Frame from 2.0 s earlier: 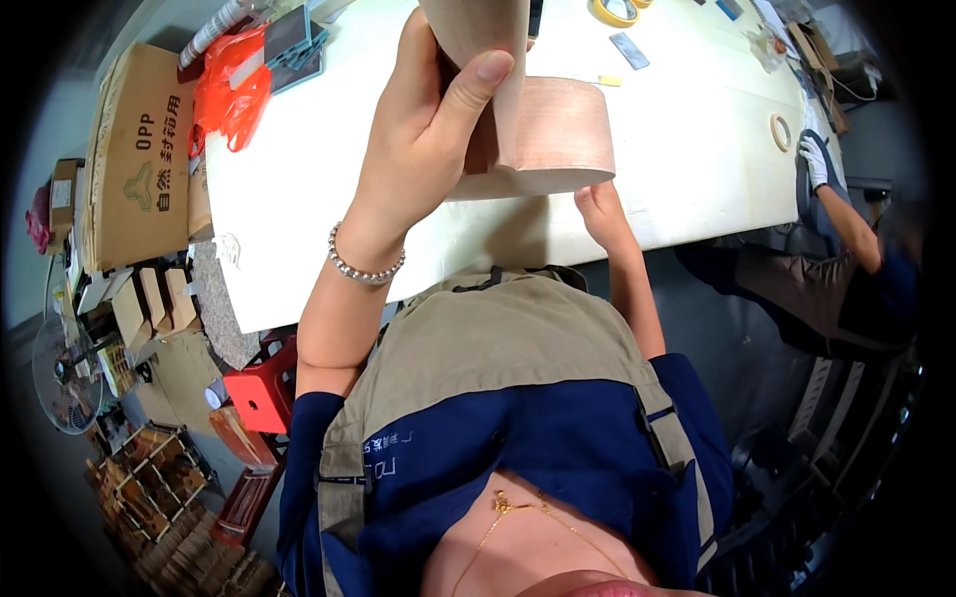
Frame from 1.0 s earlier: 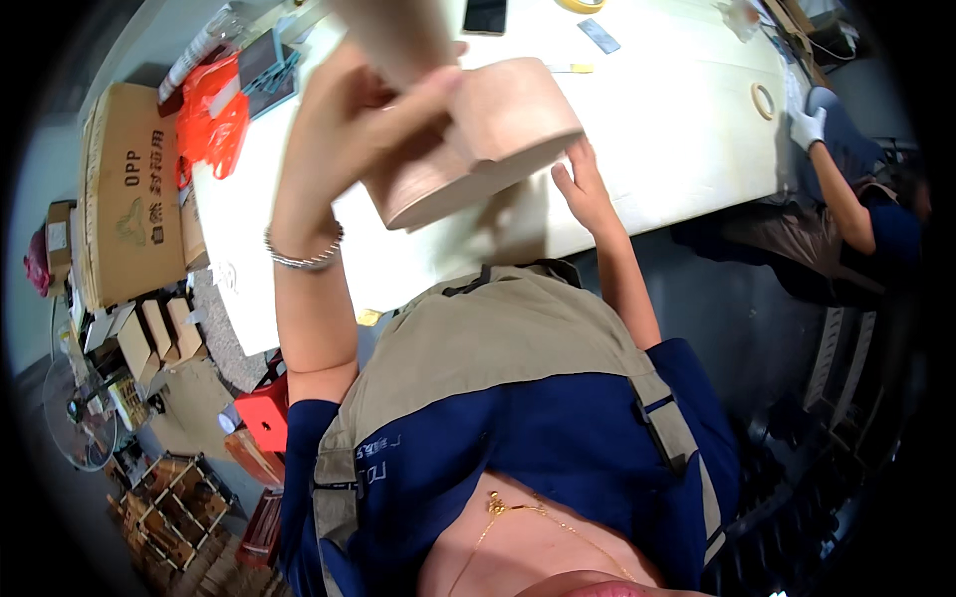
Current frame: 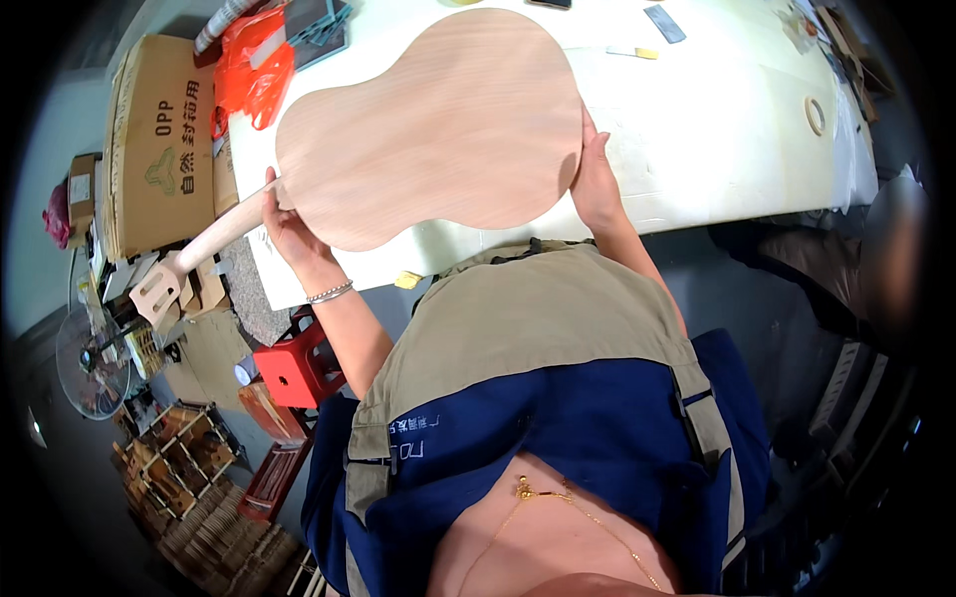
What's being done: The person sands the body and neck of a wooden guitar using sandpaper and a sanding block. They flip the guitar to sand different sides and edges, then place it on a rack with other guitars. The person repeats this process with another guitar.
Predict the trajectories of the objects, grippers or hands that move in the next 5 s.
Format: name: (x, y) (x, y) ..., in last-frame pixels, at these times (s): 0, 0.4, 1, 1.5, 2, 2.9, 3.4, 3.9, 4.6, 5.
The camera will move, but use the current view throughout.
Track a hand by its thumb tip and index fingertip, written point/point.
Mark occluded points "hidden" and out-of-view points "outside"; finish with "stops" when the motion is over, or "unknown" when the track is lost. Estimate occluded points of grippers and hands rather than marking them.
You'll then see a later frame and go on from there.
unfinished wooden guitar: (403, 146) (404, 138) (396, 151) (395, 168) (317, 151) (497, 199) stops
folded gray sandpaper: (665, 24) (665, 24) (665, 24) (665, 24) (665, 24) (621, 137) (599, 130) (620, 148) (614, 154) (590, 134)
left hand: (265, 194)/(273, 167) (263, 194)/(280, 174) (252, 190)/(266, 164) (257, 194)/(263, 170) (122, 180)/(152, 117) (578, 114)/(555, 130) (578, 114)/(557, 130) stops
right hand: (612, 129)/(569, 96) (614, 116)/(569, 87) (625, 134)/(579, 113) (620, 136)/(564, 129) (557, 105)/(553, 106) (591, 167)/(592, 166) (554, 164)/(571, 160) (579, 177)/(587, 173) (574, 179)/(584, 176) (554, 164)/(566, 157)

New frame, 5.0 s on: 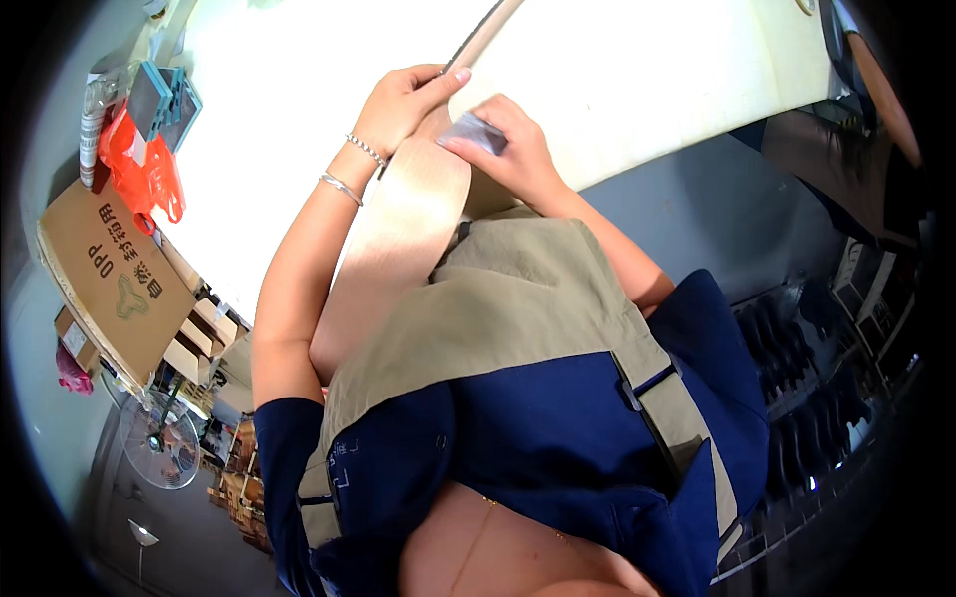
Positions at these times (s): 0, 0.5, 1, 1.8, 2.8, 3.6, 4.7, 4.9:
unfinished wooden guitar: (406, 216) (402, 220) (407, 220) (402, 218) (209, 373) (200, 236) (223, 349) (294, 315)
folded gray sandpaper: (474, 134) (472, 137) (499, 138) (470, 136) outside outside outside outside
left hand: (468, 77)/(461, 93) (467, 80)/(456, 94) (468, 78)/(460, 93) (469, 80)/(457, 98) (80, 461)/(39, 284) (100, 455)/(65, 375) (81, 395)/(49, 348) (300, 174)/(289, 108)
right hand: (458, 150)/(471, 132) (457, 149)/(471, 136) (478, 148)/(488, 138) (458, 151)/(471, 133) (203, 78)/(189, 58) (469, 132)/(451, 78) (496, 57)/(509, 24) outside

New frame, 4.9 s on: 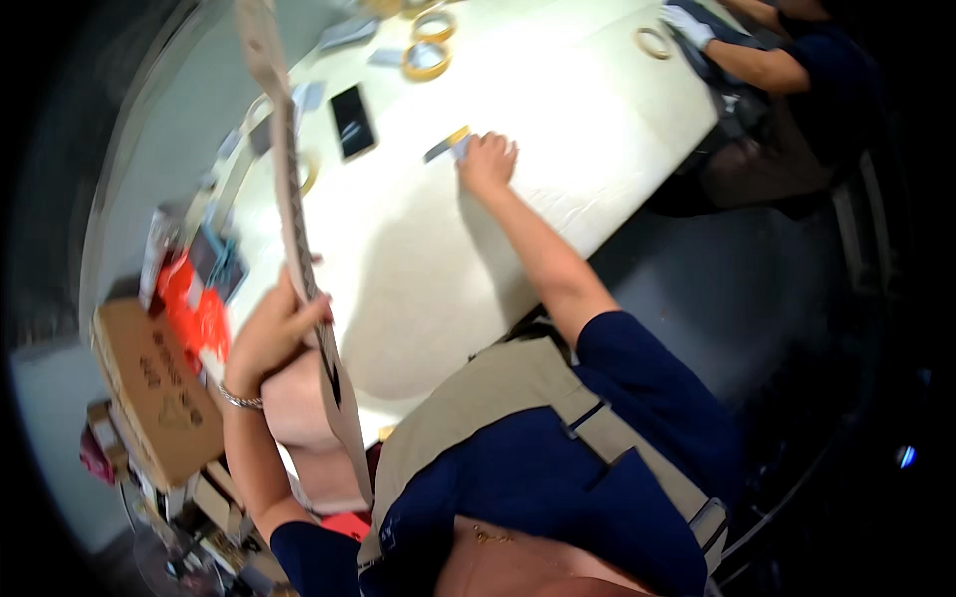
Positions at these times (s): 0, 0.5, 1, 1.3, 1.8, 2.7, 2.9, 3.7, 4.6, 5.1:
unfinished wooden guitar: (317, 396) (397, 344) (397, 345) (398, 343) (399, 347) (395, 346) (395, 342) (403, 354) (395, 348) (393, 345)
folded gray sandpaper: (465, 148) (507, 263) (439, 278) (439, 275) (454, 236) (488, 195) (467, 242) (453, 127) (457, 142) (457, 142)
small white glue bottle: (426, 55) (426, 55) (426, 55) (426, 55) (426, 55) (426, 55) (426, 55) (426, 55) (493, 134) (520, 242)
left hand: (322, 297)/(314, 262) (452, 247)/(465, 269) (451, 252)/(451, 279) (450, 250)/(451, 278) (449, 255)/(455, 281) (446, 258)/(453, 288) (447, 261)/(454, 283) (453, 271)/(459, 289) (448, 268)/(453, 294) (441, 268)/(445, 296)
right hand: (465, 165)/(478, 143) (511, 274)/(518, 248) (469, 298)/(437, 279) (467, 298)/(436, 273) (468, 282)/(443, 253) (502, 222)/(477, 188) (487, 243)/(462, 215) (473, 134)/(451, 112) (497, 126)/(497, 125) (515, 241)/(517, 239)

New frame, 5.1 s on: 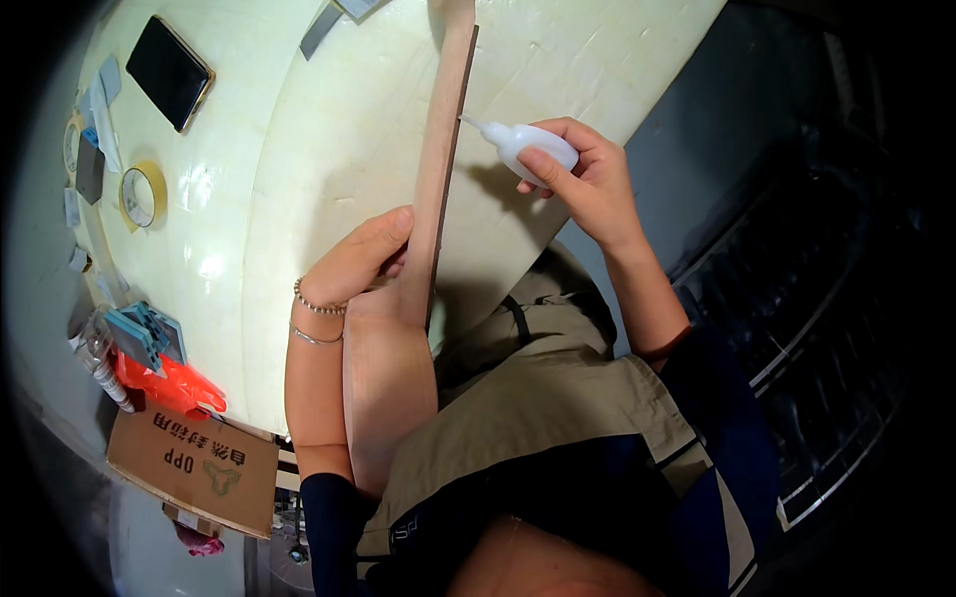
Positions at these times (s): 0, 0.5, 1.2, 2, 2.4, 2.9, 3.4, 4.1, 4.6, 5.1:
folded gray sandpaper: (358, 6) (358, 6) (358, 6) (358, 6) (358, 6) (358, 6) (358, 6) (358, 6) (358, 6) (512, 47)
small white glue bottle: (530, 149) (538, 146) (538, 118) (511, 255) (512, 259) (514, 265) (513, 248) outside outside hidden
left hand: (404, 212)/(424, 243) (404, 211)/(425, 242) (406, 213)/(425, 245) (413, 190)/(434, 228) (415, 191)/(439, 221) (411, 192)/(434, 228) (417, 194)/(443, 226) (421, 208)/(441, 221) (434, 207)/(448, 231) (416, 206)/(433, 231)
right hand: (524, 152)/(519, 138) (522, 153)/(526, 138) (527, 128)/(527, 117) (502, 269)/(504, 243) (500, 270)/(506, 244) (501, 274)/(507, 248) (505, 252)/(510, 227) outside outside (465, 56)/(452, 13)

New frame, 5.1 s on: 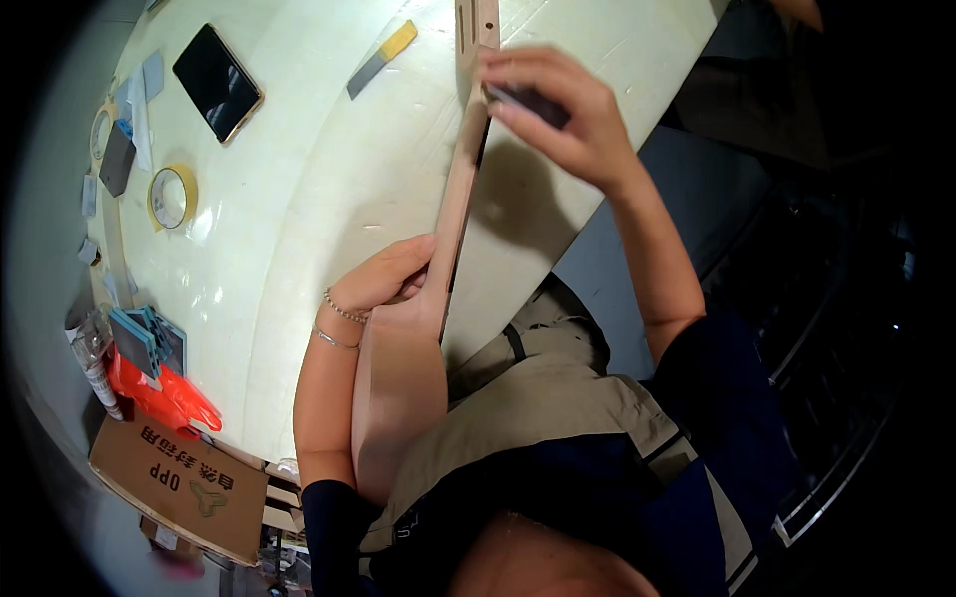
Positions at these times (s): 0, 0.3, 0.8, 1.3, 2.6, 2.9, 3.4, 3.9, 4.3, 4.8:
folded gray sandpaper: (526, 101) (493, 135) (462, 195) (471, 116) (468, 191) (449, 197) (442, 264) (465, 290) (439, 251) (439, 290)
right hand: (490, 106)/(482, 71) (479, 141)/(478, 107) (470, 197)/(457, 163) (487, 151)/(474, 117) (471, 243)/(458, 191) (470, 248)/(443, 224) (476, 284)/(443, 264) (471, 312)/(440, 289) (467, 274)/(436, 254) (465, 308)/(437, 284)

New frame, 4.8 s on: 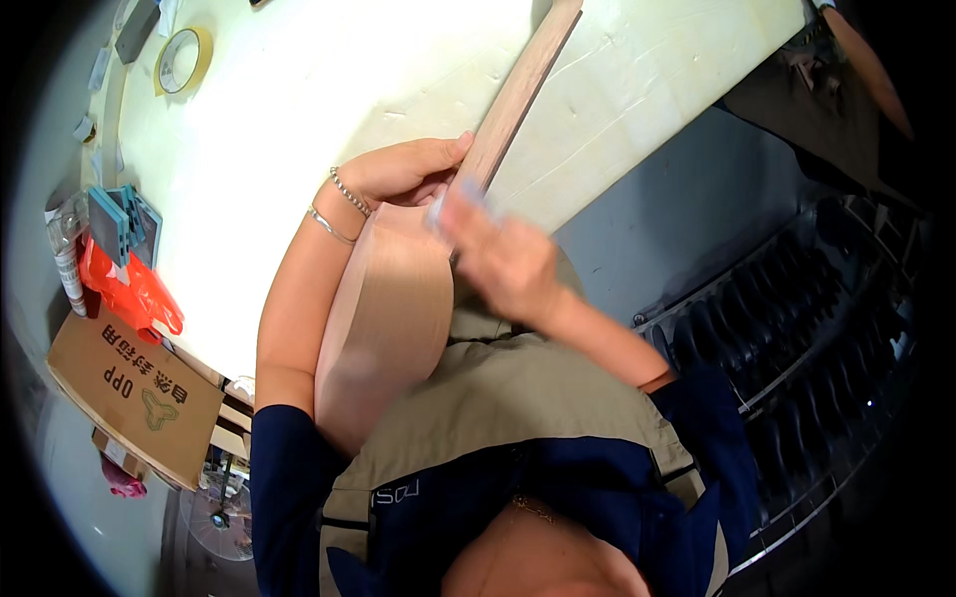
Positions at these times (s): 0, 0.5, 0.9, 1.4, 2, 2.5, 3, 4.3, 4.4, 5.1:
folded gray sandpaper: (456, 203) (499, 110) (489, 207) (491, 151) (495, 135) (484, 150) (586, 155) (494, 134) (475, 174) (469, 220)
left hand: (468, 126)/(485, 170) (467, 129)/(476, 173) (465, 143)/(474, 183) (472, 140)/(467, 179) (471, 151)/(478, 181) (472, 150)/(473, 183) (479, 103)/(489, 117) (470, 141)/(500, 163) (473, 142)/(501, 166) (475, 153)/(499, 154)
right hand: (482, 228)/(460, 189) (511, 174)/(481, 130) (494, 246)/(469, 205) (499, 222)/(470, 181) (505, 192)/(478, 158) (511, 182)/(493, 147) (588, 167)/(605, 121) (496, 198)/(487, 148) (487, 225)/(476, 178) (489, 251)/(467, 209)

